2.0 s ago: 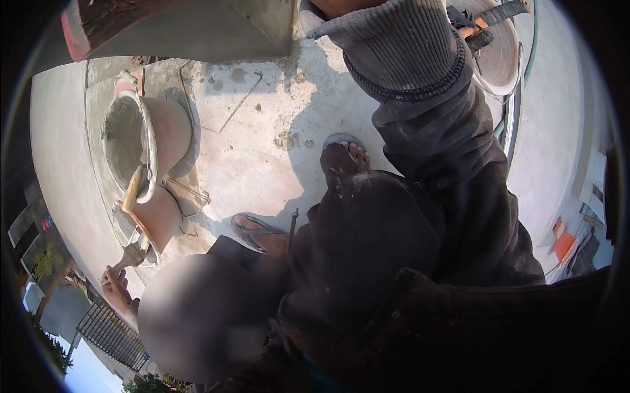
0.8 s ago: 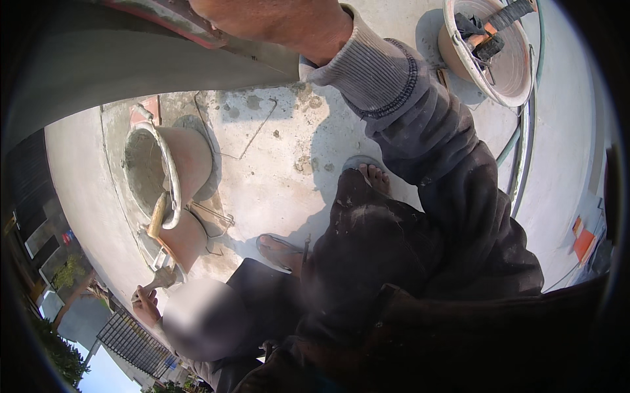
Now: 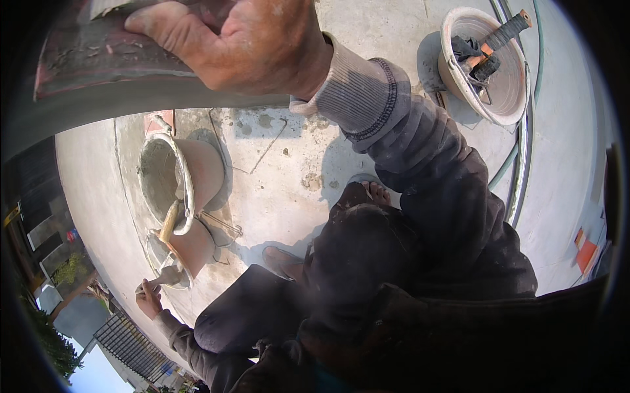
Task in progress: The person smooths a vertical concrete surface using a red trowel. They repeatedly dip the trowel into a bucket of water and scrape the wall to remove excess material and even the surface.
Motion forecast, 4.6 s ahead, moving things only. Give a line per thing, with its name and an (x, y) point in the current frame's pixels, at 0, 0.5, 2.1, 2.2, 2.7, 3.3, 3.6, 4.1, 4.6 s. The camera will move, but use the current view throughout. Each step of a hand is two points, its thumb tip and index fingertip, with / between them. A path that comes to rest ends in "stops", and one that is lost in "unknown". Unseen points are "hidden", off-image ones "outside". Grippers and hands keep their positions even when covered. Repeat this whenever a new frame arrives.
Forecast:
red float trowel: (118, 44) hidden outside outside outside (81, 44) (301, 46) (230, 39) (48, 90)
cement-covered paintbrush: (163, 278) (164, 271) (161, 267) (162, 265) (162, 258) (159, 260) (162, 272) (162, 268) (161, 266)
left hand: (142, 275)/(146, 279) (142, 273)/(147, 276) (138, 265)/(146, 268) (139, 263)/(146, 267) (137, 257)/(144, 261) (137, 259)/(143, 261) (138, 270)/(144, 273) (139, 269)/(144, 272) (138, 265)/(143, 266)
right hand: (205, 32)/outside (174, 31)/outside (262, 7)/outside (271, 3)/outside outside unknown

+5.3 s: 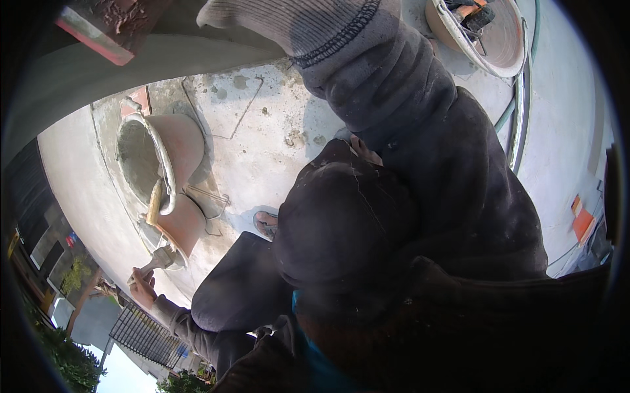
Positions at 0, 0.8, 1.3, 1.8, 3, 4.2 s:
red float trowel: (172, 31) (253, 34) (277, 41) hidden (275, 83) (232, 53)
cement-covered paintbrush: (156, 262) (157, 267) (160, 273) (153, 261) (135, 233) (160, 212)
left hand: (131, 268)/(138, 269) (134, 273)/(139, 274) (137, 278)/(142, 279) (128, 269)/(135, 268) (99, 238)/(107, 233) (131, 200)/(138, 202)

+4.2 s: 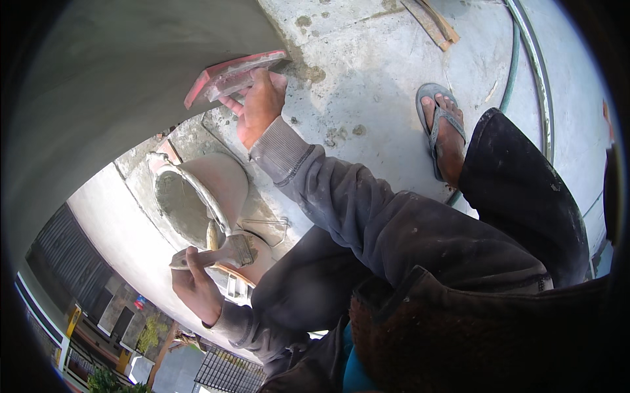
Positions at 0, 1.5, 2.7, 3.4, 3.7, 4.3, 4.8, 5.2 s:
red float trowel: (233, 77) (146, 75) outside (230, 27) (221, 41) (205, 72) (186, 82) (180, 69)
cement-covered paintbrush: (219, 255) (223, 280) (234, 279) (233, 292) (226, 280) (228, 287) (231, 293) (233, 279)
left hand: (184, 252)/(193, 252) (204, 275)/(208, 273) (213, 272)/(214, 270) (209, 286)/(213, 285) (203, 269)/(206, 269) (225, 278)/(222, 279) (227, 285)/(226, 284) (220, 275)/(220, 273)
right hand: (251, 69)/(253, 72) (153, 77)/(134, 64) unknown

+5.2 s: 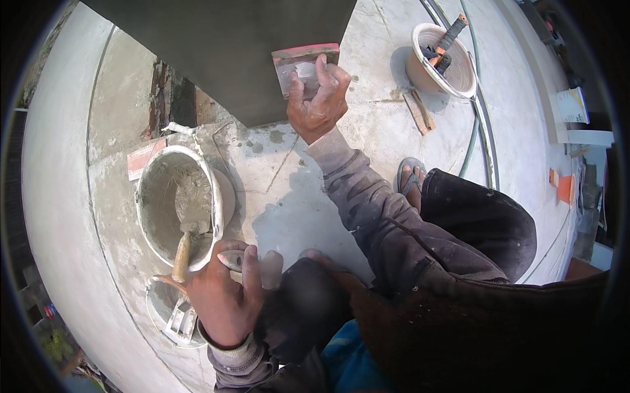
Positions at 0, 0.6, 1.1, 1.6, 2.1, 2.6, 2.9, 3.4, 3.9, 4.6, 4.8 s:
red float trowel: (303, 67) (224, 30) (276, 119) (285, 147) (319, 117) (318, 111) (316, 112) (314, 114) (315, 97) (366, 120) (337, 130)
cement-covered paintbrush: (248, 264) (241, 279) (236, 272) (224, 280) (250, 291) (255, 288) (255, 283) (254, 279) (259, 278) (268, 263) (271, 266)
left hand: (236, 256)/(233, 257) (225, 269)/(225, 273) (213, 254)/(213, 263) (193, 273)/(198, 281) (226, 285)/(231, 293) (238, 279)/(244, 289) (240, 263)/(238, 275) (239, 266)/(242, 277) (245, 266)/(243, 275) (250, 253)/(247, 259) (251, 255)/(247, 260)
right hand: (278, 70)/(302, 49) (242, 43)/(270, 21) (289, 118)/(296, 117) (297, 140)/(311, 118) (325, 111)/(323, 106) (321, 94)/(318, 97) (361, 22)/(351, 22) (322, 106)/(323, 108) (315, 66)/(315, 69) (378, 108)/(367, 103) (350, 128)/(347, 121)

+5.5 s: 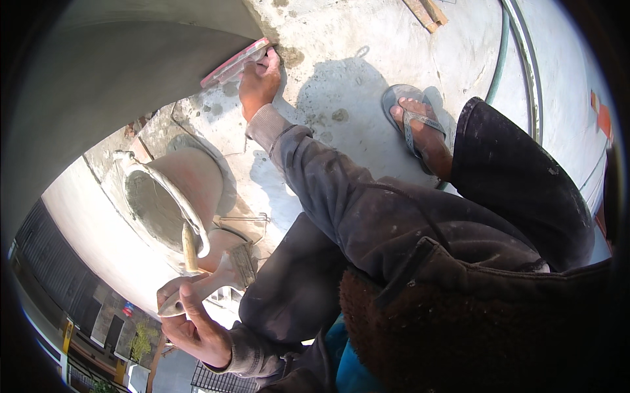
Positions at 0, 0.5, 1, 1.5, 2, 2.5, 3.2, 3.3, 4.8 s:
red float trowel: (236, 63) (221, 77) (187, 109) (139, 77) (219, 164) (167, 171) (166, 214) (167, 228) (220, 1)
cement-covered paintbrush: (213, 281) (213, 264) (211, 273) (213, 285) (209, 329) (238, 311) (237, 305) (234, 306) (231, 303)
left hand: (179, 282)/(195, 279) (177, 271)/(183, 269) (178, 276)/(184, 272) (185, 290)/(188, 285) (206, 327)/(210, 325) (274, 329)/(259, 329) (267, 318)/(260, 320) (266, 318)/(259, 321) (211, 299)/(214, 301)
right hand: (250, 61)/(270, 49) (227, 78)/(250, 63) (203, 101)/(219, 85) (144, 81)/(170, 64) (204, 157)/(191, 132) (155, 177)/(161, 171) (147, 220)/(153, 211) (150, 234)/(155, 222) outside

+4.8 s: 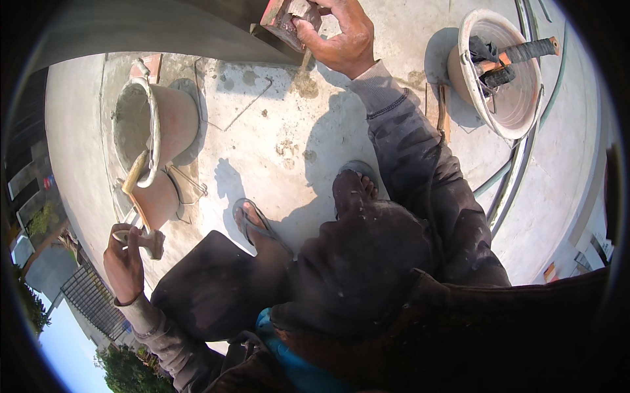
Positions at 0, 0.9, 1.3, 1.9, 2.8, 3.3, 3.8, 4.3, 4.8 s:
red float trowel: (290, 20) (297, 24) (287, 23) (267, 20) hidden (271, 12) outside (268, 7) outside
cement-covered paintbrush: (143, 241) (144, 240) (147, 233) (141, 236) (141, 225) (136, 237) (140, 231) (139, 227) (137, 236)
left hand: (131, 228)/(132, 231) (131, 227)/(132, 230) (131, 221)/(132, 224) (127, 224)/(128, 229) (127, 212)/(130, 217) (122, 219)/(127, 224) (124, 220)/(128, 224) (123, 217)/(127, 221) (126, 207)/(130, 210)
right hand: (300, 21)/outside (302, 33)/(303, 9) unknown

